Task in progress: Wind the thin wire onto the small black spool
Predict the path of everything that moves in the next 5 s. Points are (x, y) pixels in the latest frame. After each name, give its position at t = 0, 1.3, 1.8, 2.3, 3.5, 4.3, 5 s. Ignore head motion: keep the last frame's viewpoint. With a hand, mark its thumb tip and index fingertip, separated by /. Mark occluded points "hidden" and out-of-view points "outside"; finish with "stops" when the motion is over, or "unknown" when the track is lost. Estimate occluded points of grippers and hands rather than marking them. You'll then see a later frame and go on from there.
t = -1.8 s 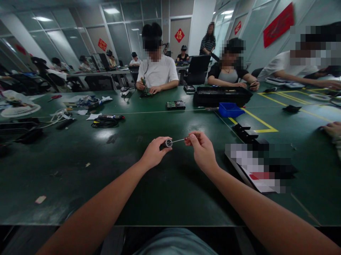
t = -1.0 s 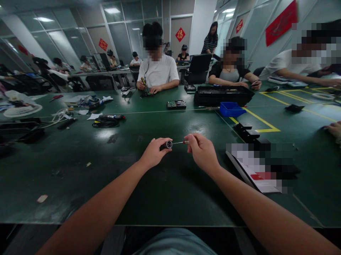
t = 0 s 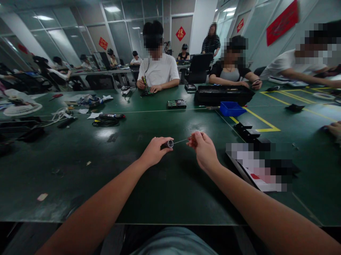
small black spool-like piece with round silver face: (169, 144) (169, 144) (169, 144) (169, 143) (168, 146) (168, 147) (163, 140)
left hand: (172, 148)/(174, 140) (172, 148)/(174, 141) (172, 149)/(174, 141) (171, 149)/(173, 140) (172, 150)/(174, 138) (171, 151)/(174, 141) (166, 142)/(166, 135)
right hand: (196, 131)/(192, 135) (189, 132)/(190, 140) (189, 135)/(185, 140) (190, 135)/(187, 135) stops

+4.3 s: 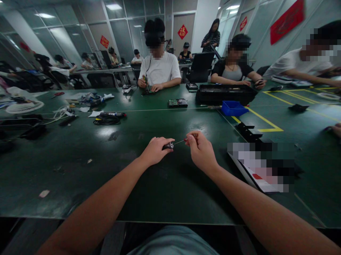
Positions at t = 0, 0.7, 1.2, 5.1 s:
small black spool-like piece with round silver face: (169, 146) (164, 139) (166, 144) hidden
left hand: (172, 150)/(175, 141) (167, 141)/(167, 134) (169, 146)/(170, 142) unknown

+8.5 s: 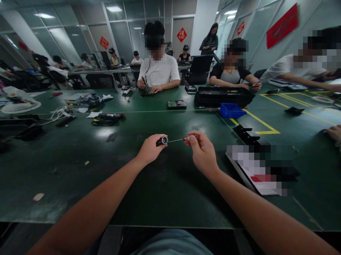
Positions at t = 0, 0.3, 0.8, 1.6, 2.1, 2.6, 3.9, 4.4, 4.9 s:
small black spool-like piece with round silver face: (163, 141) (165, 143) (166, 143) (167, 145) stops
left hand: (165, 145)/(168, 136) (168, 147)/(170, 139) (168, 147)/(171, 138) (170, 149)/(172, 141) (169, 149)/(172, 141) (169, 149)/(172, 141) (170, 150)/(175, 141) (171, 151)/(174, 142) (169, 152)/(172, 144)
right hand: (190, 136)/(187, 135) (188, 137)/(185, 135) (184, 137)/(189, 147) (187, 138)/(182, 144) (186, 139)/(181, 138) (186, 139)/(181, 140) (196, 130)/(191, 137) (193, 133)/(189, 137) (190, 136)/(188, 139)

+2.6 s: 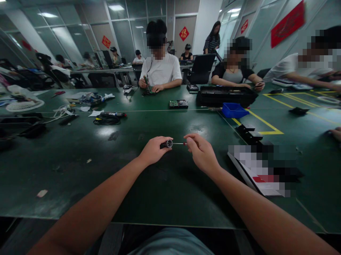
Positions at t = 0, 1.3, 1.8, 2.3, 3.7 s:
small black spool-like piece with round silver face: (168, 144) (170, 144) (169, 146) (168, 146) (172, 150)
left hand: (170, 148)/(174, 140) (172, 149)/(176, 141) (172, 151)/(176, 141) (170, 151)/(173, 143) (175, 151)/(174, 152)
right hand: (188, 138)/(183, 139) (198, 130)/(193, 136) (195, 133)/(190, 136) (192, 135)/(190, 138) (195, 133)/(191, 135)

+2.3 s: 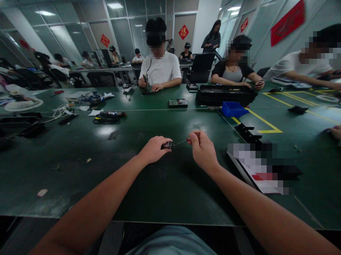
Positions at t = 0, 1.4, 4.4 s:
small black spool-like piece with round silver face: (168, 145) (172, 149) (21, 157)
left hand: (170, 150)/(173, 142) (174, 150)/(174, 151) (20, 153)/(16, 151)

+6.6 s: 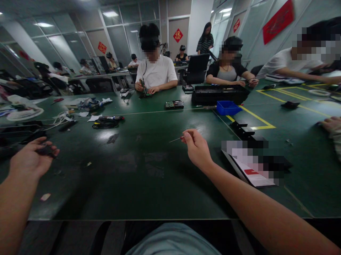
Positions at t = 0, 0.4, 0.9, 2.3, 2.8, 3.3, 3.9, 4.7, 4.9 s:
small black spool-like piece with round silver face: (46, 150) (82, 137) (140, 131) (164, 143) stops
left hand: (50, 148)/(45, 141) (84, 134)/(83, 124) (142, 128)/(145, 119) (166, 147)/(169, 139) stops
right hand: (186, 133)/(183, 135) (185, 133)/(182, 135) (185, 133)/(182, 135) (184, 135)/(182, 135) (182, 134)/(183, 139) (181, 134)/(187, 143) (183, 135)/(179, 139) (183, 134)/(180, 135) (188, 131)/(184, 134)

